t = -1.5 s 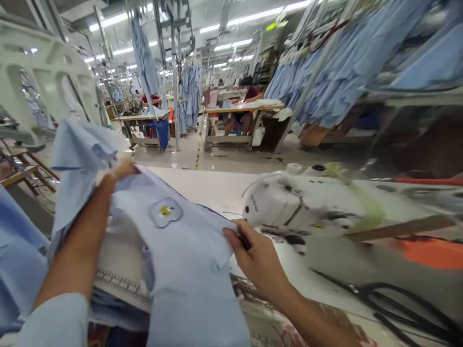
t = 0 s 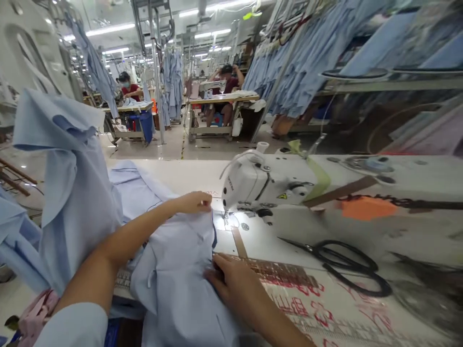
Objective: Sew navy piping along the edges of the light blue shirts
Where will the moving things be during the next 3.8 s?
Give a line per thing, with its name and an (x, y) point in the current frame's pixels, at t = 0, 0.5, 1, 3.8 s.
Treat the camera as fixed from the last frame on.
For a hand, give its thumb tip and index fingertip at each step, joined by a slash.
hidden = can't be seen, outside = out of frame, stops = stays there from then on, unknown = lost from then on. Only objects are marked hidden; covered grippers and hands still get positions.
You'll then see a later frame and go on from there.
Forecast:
light blue shirt with egg patch: (177, 260) (157, 255) (197, 269) (211, 267)
black thread snips: (219, 281) (219, 269) hidden (261, 248)
left hand: (211, 207)/(207, 204) (181, 169)/(183, 170) (227, 229)/(227, 229) (234, 229)/(234, 233)
right hand: (213, 266)/(219, 272) (192, 319)/(200, 311) unknown

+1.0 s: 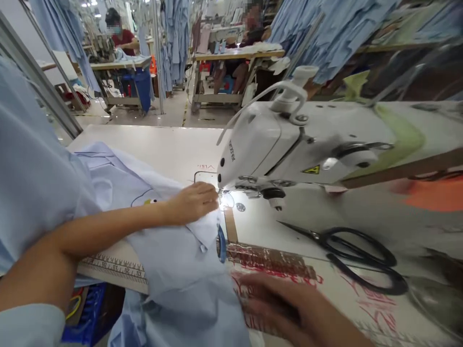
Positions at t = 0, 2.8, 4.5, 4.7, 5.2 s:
light blue shirt with egg patch: (174, 249) (187, 248) (188, 249) (184, 247) (184, 253)
black thread snips: hidden (249, 227) (251, 258) (223, 257) (249, 249)
left hand: (212, 206)/(213, 206) (220, 206)/(220, 211) (218, 206)/(221, 206) (217, 206)/(220, 206) (217, 225)/(222, 228)

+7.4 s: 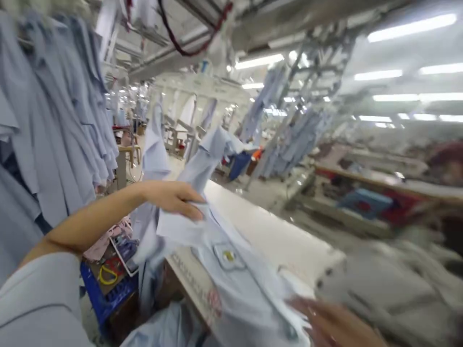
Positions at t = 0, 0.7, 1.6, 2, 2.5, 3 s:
light blue shirt with egg patch: (235, 280) outside (251, 287) (259, 291) (265, 304) (268, 296)
left hand: (194, 213)/(185, 217) (293, 343)/(298, 336) outside (295, 339)/(299, 341) (307, 315)/(321, 322) (310, 333)/(327, 339)
right hand: (276, 283)/(264, 253) outside (331, 341)/(316, 320) (339, 341)/(320, 319) outside/(318, 340) outside

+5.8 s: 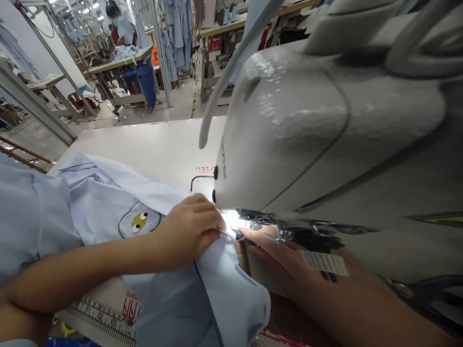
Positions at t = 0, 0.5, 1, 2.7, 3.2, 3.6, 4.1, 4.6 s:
light blue shirt with egg patch: (174, 270) (172, 252) (173, 253) (175, 264) (173, 263) (166, 249) (174, 257) (171, 269)
black thread snips: hidden hidden (243, 233) (256, 287) (248, 284) (241, 281) (255, 240) (237, 250)
left hand: (227, 223)/(224, 231) (222, 248)/(224, 247) (220, 241)/(224, 244) (201, 233)/(212, 217) (201, 262)/(222, 253) (195, 296)/(225, 304) (210, 293)/(217, 285) (218, 283)/(214, 284)

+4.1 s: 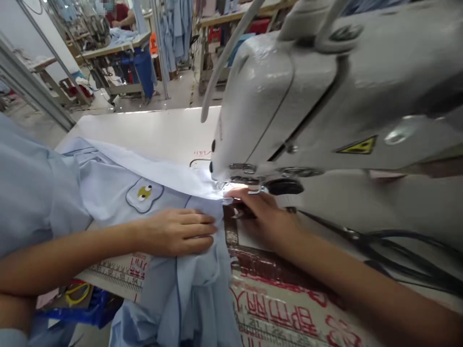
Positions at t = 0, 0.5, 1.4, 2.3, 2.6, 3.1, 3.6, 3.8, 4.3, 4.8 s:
light blue shirt with egg patch: (174, 227) (172, 234) (171, 234) (171, 236) (172, 238) (171, 227) (175, 233) (174, 227) (174, 225) (169, 228)
black thread snips: (242, 211) (227, 218) (243, 216) (247, 216) (238, 241) (236, 235) (239, 240) (236, 252) (241, 222) (237, 217)
left hand: (204, 247)/(210, 243) (211, 238)/(207, 242) (215, 255)/(217, 250) (205, 247)/(207, 251) (212, 252)/(209, 258) (210, 246)/(207, 244) (222, 256)/(218, 256) (220, 265)/(215, 263) (217, 238)/(222, 239) (212, 237)/(216, 241)
right hand: (241, 212)/(220, 195) (231, 211)/(215, 205) (236, 208)/(219, 203) (238, 209)/(220, 204) (238, 226)/(217, 221) (238, 223)/(216, 210) (235, 225)/(217, 218) (240, 234)/(217, 223) (233, 211)/(219, 207) (234, 209)/(218, 206)

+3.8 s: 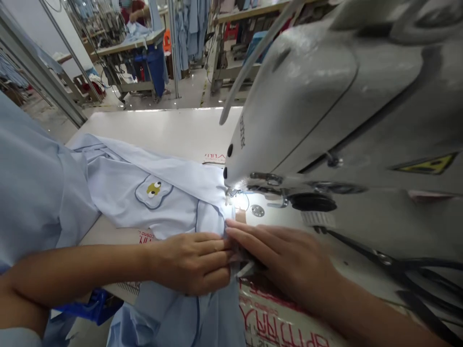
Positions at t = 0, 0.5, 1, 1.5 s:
light blue shirt with egg patch: (181, 231) (180, 229) (175, 231) (180, 222)
black thread snips: (247, 265) (254, 232) (250, 226) (243, 251)
left hand: (229, 277)/(223, 274) (227, 248)/(232, 248) (222, 246)/(225, 250) (226, 252)/(216, 252)
right hand: (253, 245)/(227, 231) (246, 219)/(230, 213) (246, 217)/(229, 212) (251, 237)/(229, 223)

